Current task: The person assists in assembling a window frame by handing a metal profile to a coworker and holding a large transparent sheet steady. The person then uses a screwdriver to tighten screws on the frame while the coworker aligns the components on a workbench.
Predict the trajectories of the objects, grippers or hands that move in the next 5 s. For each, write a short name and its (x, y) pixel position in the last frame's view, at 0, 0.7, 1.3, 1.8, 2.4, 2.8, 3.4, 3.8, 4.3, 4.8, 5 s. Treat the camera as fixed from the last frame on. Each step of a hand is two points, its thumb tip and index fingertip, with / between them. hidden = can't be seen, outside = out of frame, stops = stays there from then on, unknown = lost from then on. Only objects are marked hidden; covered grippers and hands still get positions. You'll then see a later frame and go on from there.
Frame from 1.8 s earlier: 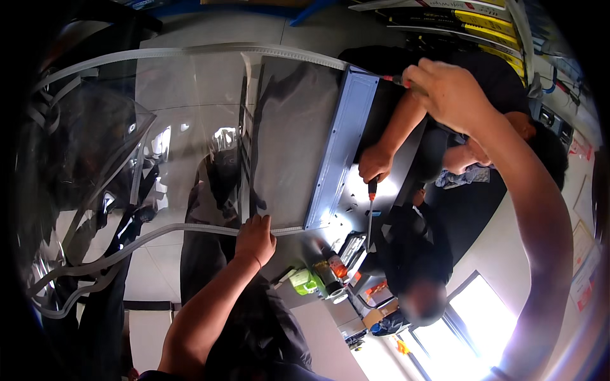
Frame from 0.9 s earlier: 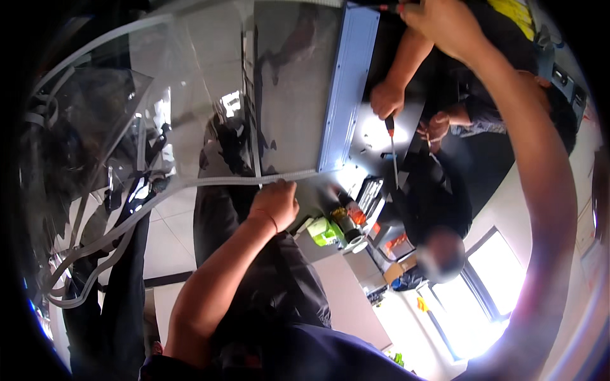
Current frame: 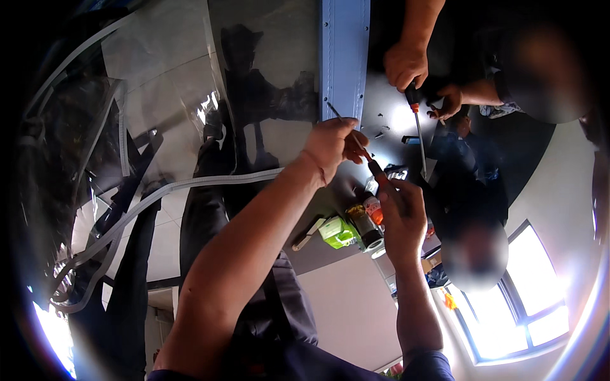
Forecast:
screwdriver with red and dark handle: (372, 164) (374, 137) (356, 213) (355, 211) (360, 226) (387, 233) (337, 199) (329, 211) stops
left hand: (351, 119)/(361, 127) (352, 107)/(362, 109) (345, 189)/(349, 199) (346, 186)/(349, 194) (336, 185)/(336, 193) (315, 197)/(310, 201) (147, 263)/(147, 261) (162, 306)/(160, 304) (197, 331)/(195, 326) (194, 340)/(190, 333) (194, 331)/(191, 325)
right hand: (385, 196)/(394, 183) (406, 151)/(402, 148) (368, 238)/(372, 225) (368, 235)/(370, 223) (359, 236)/(355, 232) (367, 246)/(354, 240) (301, 200)/(309, 204) (285, 256)/(291, 256) (304, 284)/(301, 280) (290, 270)/(289, 269) (293, 274)/(290, 270)

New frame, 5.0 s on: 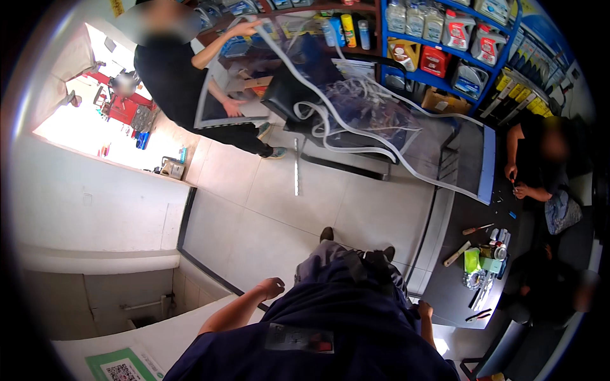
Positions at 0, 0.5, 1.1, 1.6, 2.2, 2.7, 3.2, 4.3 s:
left hand: (283, 289)/(283, 286) (259, 249)/(262, 248) (255, 249)/(259, 249) (260, 236)/(263, 236) (266, 231)/(268, 230) (260, 197)/(262, 199) (268, 204)/(269, 206) (261, 213)/(263, 211)
right hand: (422, 298)/(419, 298) (391, 284)/(391, 285) (379, 287)/(379, 288) (386, 290)/(386, 289) (412, 262)/(410, 261) (381, 269)/(381, 269) (390, 279)/(389, 278) (389, 275)/(386, 274)

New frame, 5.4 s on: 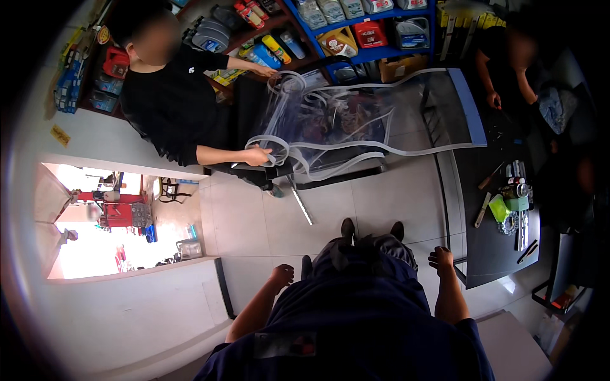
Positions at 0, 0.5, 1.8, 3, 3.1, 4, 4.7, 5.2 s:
left hand: (294, 270)/(295, 269) (293, 267)/(294, 265) (295, 269)/(294, 267) (289, 244)/(291, 243) (292, 240)/(293, 238) (307, 171)/(305, 180) (311, 207)/(309, 204) (291, 302)/(292, 296)
right hand: (436, 248)/(435, 247) (430, 257)/(429, 256) (432, 232)/(432, 232) (412, 165)/(411, 168) (407, 152)/(407, 155) (435, 191)/(435, 194) (422, 257)/(422, 258) (426, 289)/(424, 289)

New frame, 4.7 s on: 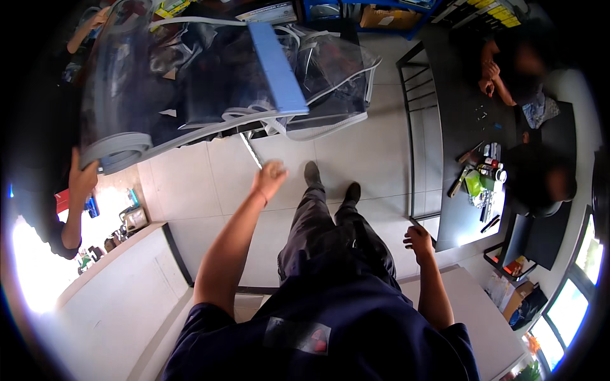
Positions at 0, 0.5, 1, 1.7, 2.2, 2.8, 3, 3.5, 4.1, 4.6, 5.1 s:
clear plastic curtain sheet with grey edging, no header: (319, 81) (319, 81) (319, 81) (319, 81) (319, 81) (319, 81) (319, 81) (319, 81) (294, 80) (249, 66) (287, 88)
left hand: (284, 175)/(278, 168) (272, 285)/(270, 277) (276, 260)/(271, 253) (285, 267)/(283, 265) (291, 264)/(290, 261) (286, 265)/(284, 262) (282, 261)/(281, 259) (253, 186)/(255, 186) (251, 100)/(254, 103) (156, 47)/(166, 49) (176, 129)/(178, 127)
right hand: (408, 228)/(406, 228) (401, 251)/(399, 251) (417, 229)/(414, 228) (420, 218)/(417, 217) (416, 230)/(414, 229) (412, 223)/(410, 221) (410, 223)/(408, 221) (419, 212)/(416, 212) (409, 184)/(407, 186) (357, 121)/(346, 130) (392, 126)/(390, 123)

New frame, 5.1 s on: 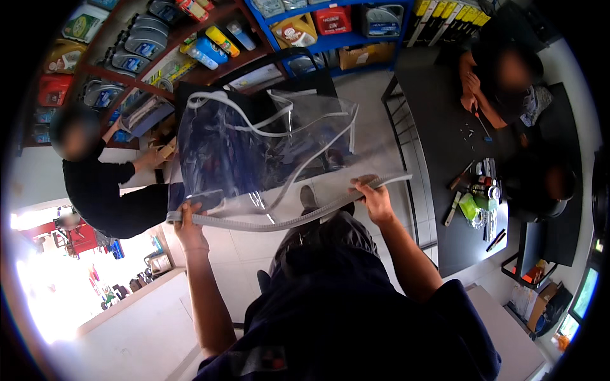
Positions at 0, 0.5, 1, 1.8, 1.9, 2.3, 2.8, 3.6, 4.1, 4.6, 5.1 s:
clear plastic curtain sheet with grey edging, no header: (267, 162) (290, 163) (302, 159) (320, 92) (310, 79) (286, 68) (322, 94) (364, 152) (335, 142) (310, 122) (236, 127)
left hand: (184, 204)/(186, 201) (206, 193)/(209, 194) (212, 166)/(217, 166) (198, 99)/(206, 103) (181, 97)/(193, 100) (135, 100)/(150, 99) (215, 137)/(219, 147) (304, 188)/(305, 195) (251, 177)/(256, 183) (237, 185)/(241, 188) (252, 218)/(260, 221)
right hand: (359, 182)/(358, 179) (360, 199)/(358, 196) (396, 159)/(400, 138) outside/(505, 4) unknown

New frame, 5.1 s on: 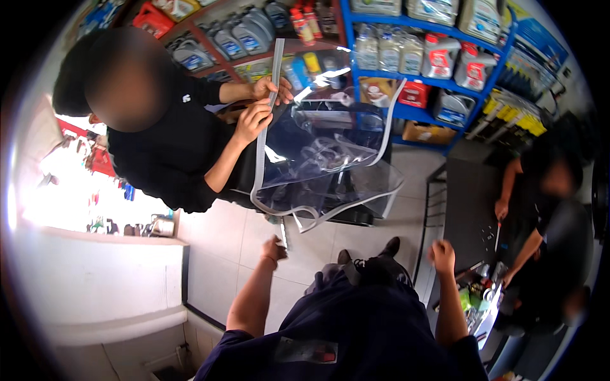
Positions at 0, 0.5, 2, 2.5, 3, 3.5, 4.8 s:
left hand: (273, 236)/(278, 241) (298, 268)/(300, 270) (294, 313)/(294, 312) (275, 316)/(276, 316) (269, 309)/(272, 309) (271, 314)/(274, 313) (270, 326)/(271, 324)
right hand: (432, 243)/(431, 247) (433, 266)/(432, 267) (419, 314)/(417, 314) (399, 334)/(397, 333) (391, 319)/(391, 318) (392, 325)/(391, 324) (388, 316)/(388, 315)

